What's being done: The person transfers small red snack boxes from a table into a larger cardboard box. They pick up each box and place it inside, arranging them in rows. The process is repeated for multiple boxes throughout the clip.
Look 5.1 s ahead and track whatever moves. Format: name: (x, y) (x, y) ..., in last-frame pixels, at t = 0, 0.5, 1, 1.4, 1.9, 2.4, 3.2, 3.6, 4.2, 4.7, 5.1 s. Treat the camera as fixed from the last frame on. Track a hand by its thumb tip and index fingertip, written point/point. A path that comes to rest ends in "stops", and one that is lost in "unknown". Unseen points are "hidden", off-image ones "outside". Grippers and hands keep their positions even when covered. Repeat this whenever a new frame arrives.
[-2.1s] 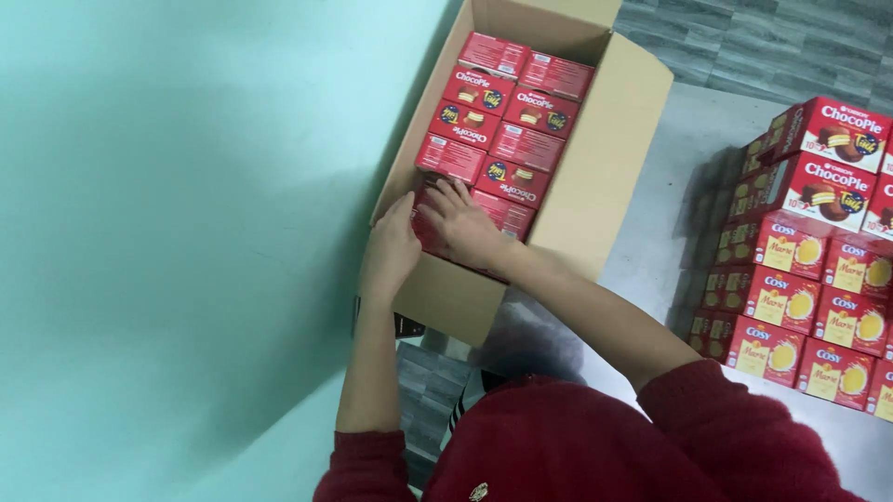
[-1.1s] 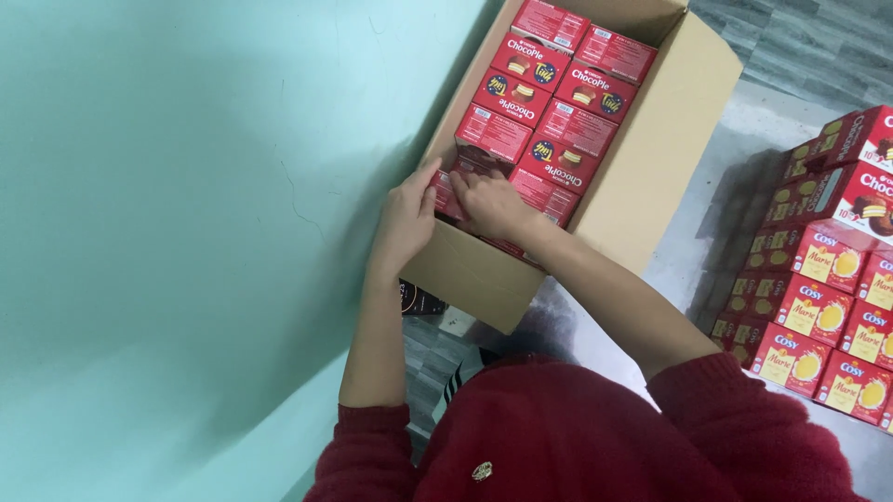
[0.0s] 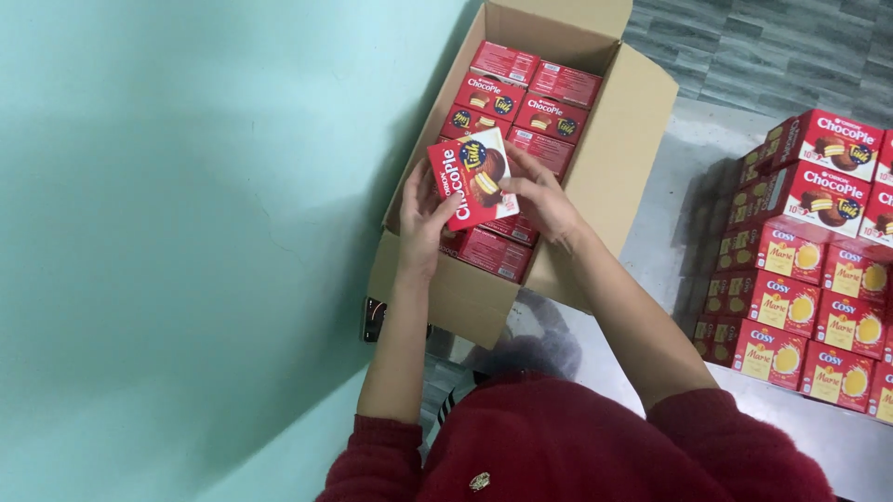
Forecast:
red ChocoPie box: (472, 179) (484, 179) (488, 175) (486, 177) (487, 175) (486, 185) (487, 186) (465, 204) (492, 193) (511, 175) (674, 173)
left hand: (466, 201)/(427, 162) (447, 186)/(412, 159) (472, 203)/(447, 167) (466, 203)/(443, 166) (472, 214)/(437, 166) (470, 212)/(441, 170) (454, 208)/(440, 175) (415, 193)/(431, 183) (447, 200)/(436, 171) (470, 178)/(453, 158) (669, 174)/(643, 133)
right hand: (497, 187)/(498, 145) (501, 177)/(507, 147) (507, 180)/(518, 142) (507, 188)/(520, 140) (522, 164)/(519, 143) (516, 204)/(520, 153) (518, 205)/(523, 144) (490, 213)/(494, 180) (503, 185)/(512, 165) (536, 184)/(559, 142) (655, 225)/(774, 167)

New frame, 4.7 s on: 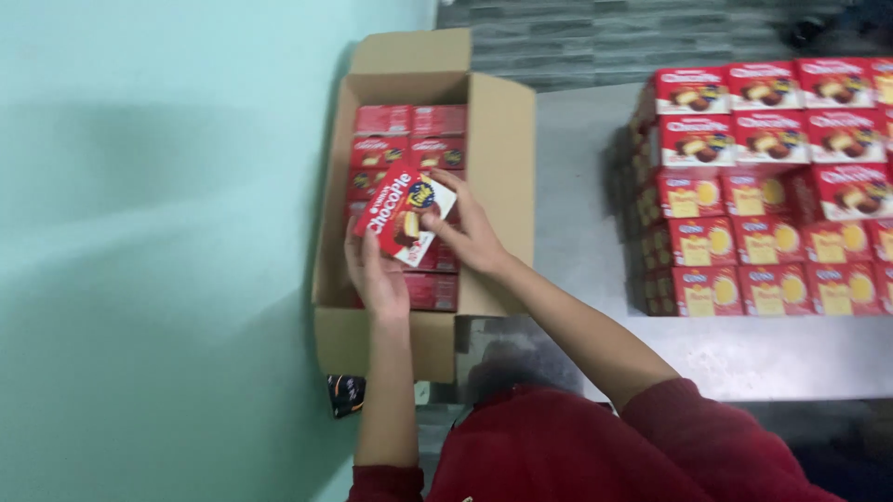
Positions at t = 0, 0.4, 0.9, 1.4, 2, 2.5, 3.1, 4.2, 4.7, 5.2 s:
red ChocoPie box: (406, 215) (545, 164) (737, 186) (770, 194) (761, 185) (771, 180) (760, 181) stops
red ChocoPie box: (438, 258) (438, 258) (438, 258) (438, 258) (438, 258) (438, 258) (438, 258) (438, 258) (438, 258) (409, 251)
left hand: (369, 231)/(352, 217) (527, 171)/(497, 142) (725, 176)/(678, 157) (752, 187)/(703, 176) (738, 207)/(703, 187) (766, 223)/(737, 192) (597, 203)/(583, 173) (418, 258)/(395, 234) (427, 265)/(398, 240) (434, 271)/(396, 232)
right hand: (423, 218)/(433, 174) (539, 216)/(611, 134) (701, 222)/(816, 186) (735, 227)/(839, 206) (737, 214)/(832, 195) (725, 227)/(798, 196) (586, 197)/(620, 140) (402, 239)/(404, 187) (414, 232)/(407, 195) (413, 227)/(408, 192)

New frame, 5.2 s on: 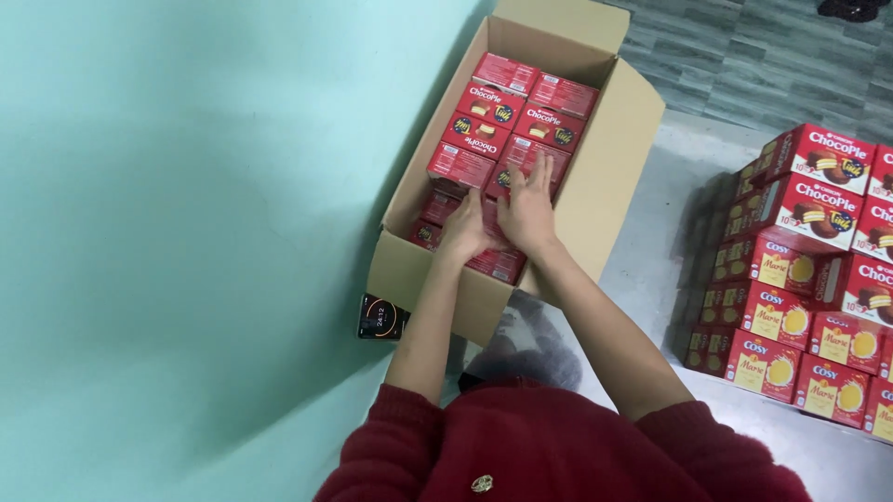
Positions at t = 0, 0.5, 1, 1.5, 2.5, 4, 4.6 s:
red ChocoPie box: (491, 223) (490, 220) (491, 204) (465, 196) (469, 188) stops
left hand: (506, 252)/(483, 200) (499, 250)/(489, 204) (503, 227)/(481, 180) (432, 172)/(435, 171) (449, 174)/(443, 165) (444, 182)/(422, 154) (441, 178)/(433, 157)
right hand: (500, 201)/(510, 166) (503, 195)/(514, 162) (508, 174)/(518, 155) (500, 185)/(507, 154) (466, 238)/(500, 154) (488, 205)/(500, 168) (486, 204)/(502, 168)

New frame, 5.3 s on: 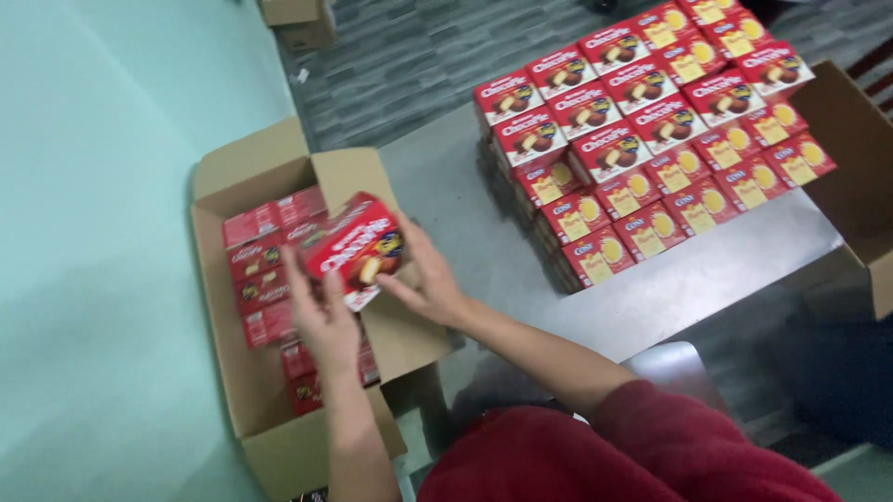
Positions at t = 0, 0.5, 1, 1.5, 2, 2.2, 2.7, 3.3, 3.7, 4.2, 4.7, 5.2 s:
red ChocoPie box: (356, 251) (536, 187) (542, 178) (541, 179) (548, 178) stops
red ChocoPie box: (363, 365) (363, 365) (363, 365) (363, 365) (363, 365) (363, 365) (356, 365) (346, 361) (327, 360) (258, 346) (277, 341) (257, 338)
left hand: (336, 274)/(288, 251) (514, 188)/(495, 183) (526, 178)/(511, 180) (524, 178)/(514, 185) (496, 210)/(468, 189) (384, 262)/(366, 232) (369, 384)/(341, 330) (350, 360)/(329, 322) (347, 375)/(317, 346) (256, 354)/(269, 342) (279, 357)/(267, 342) (271, 359)/(247, 360)
right hand: (376, 279)/(396, 214) (544, 205)/(573, 169) (553, 192)/(571, 158) (551, 190)/(567, 157) (497, 202)/(506, 156) (406, 257)/(405, 203) (308, 356)/(289, 305) (310, 350)/(303, 302) (311, 348)/(305, 301) (278, 352)/(277, 285) (279, 322)/(261, 308) (273, 357)/(254, 284)

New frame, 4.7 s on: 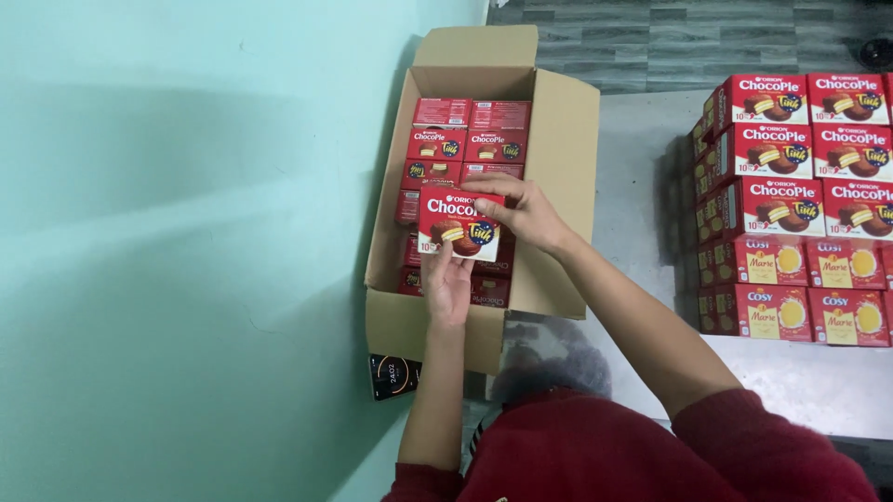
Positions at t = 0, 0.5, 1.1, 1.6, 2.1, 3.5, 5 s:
red ChocoPie box: (459, 223) (438, 213) (442, 215) (487, 204) (755, 182) outside hidden
left hand: (446, 239)/(436, 221) (430, 238)/(406, 228) (435, 239)/(403, 228) (475, 232)/(435, 216) (693, 221)/(664, 179) outside (515, 201)/(504, 171)
right hand: (471, 207)/(462, 186) (447, 236)/(463, 162) (455, 236)/(468, 168) (488, 223)/(520, 152) (734, 198)/(799, 147) outside (552, 187)/(567, 137)

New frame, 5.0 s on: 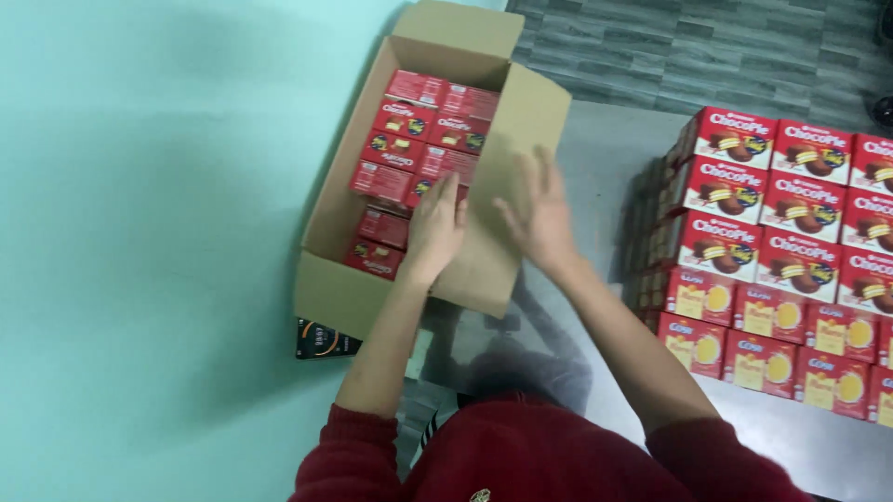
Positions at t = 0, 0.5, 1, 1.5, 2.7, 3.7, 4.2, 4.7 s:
red ChocoPie box: (430, 192) (430, 192) (438, 200) (437, 202) (388, 167) (387, 149) (383, 153) (431, 157)
left hand: (462, 204)/(457, 172) (431, 235)/(443, 178) (441, 217)/(447, 187) (432, 226)/(443, 200) (379, 164)/(366, 136) (398, 182)/(389, 151) (399, 193)/(387, 155) (444, 198)/(432, 164)
right hand: (499, 197)/(521, 150) (443, 207)/(439, 160) (457, 212)/(449, 187) (454, 224)/(451, 176) (430, 162)/(433, 152) (405, 191)/(434, 141) (396, 196)/(432, 144) (423, 206)/(491, 152)

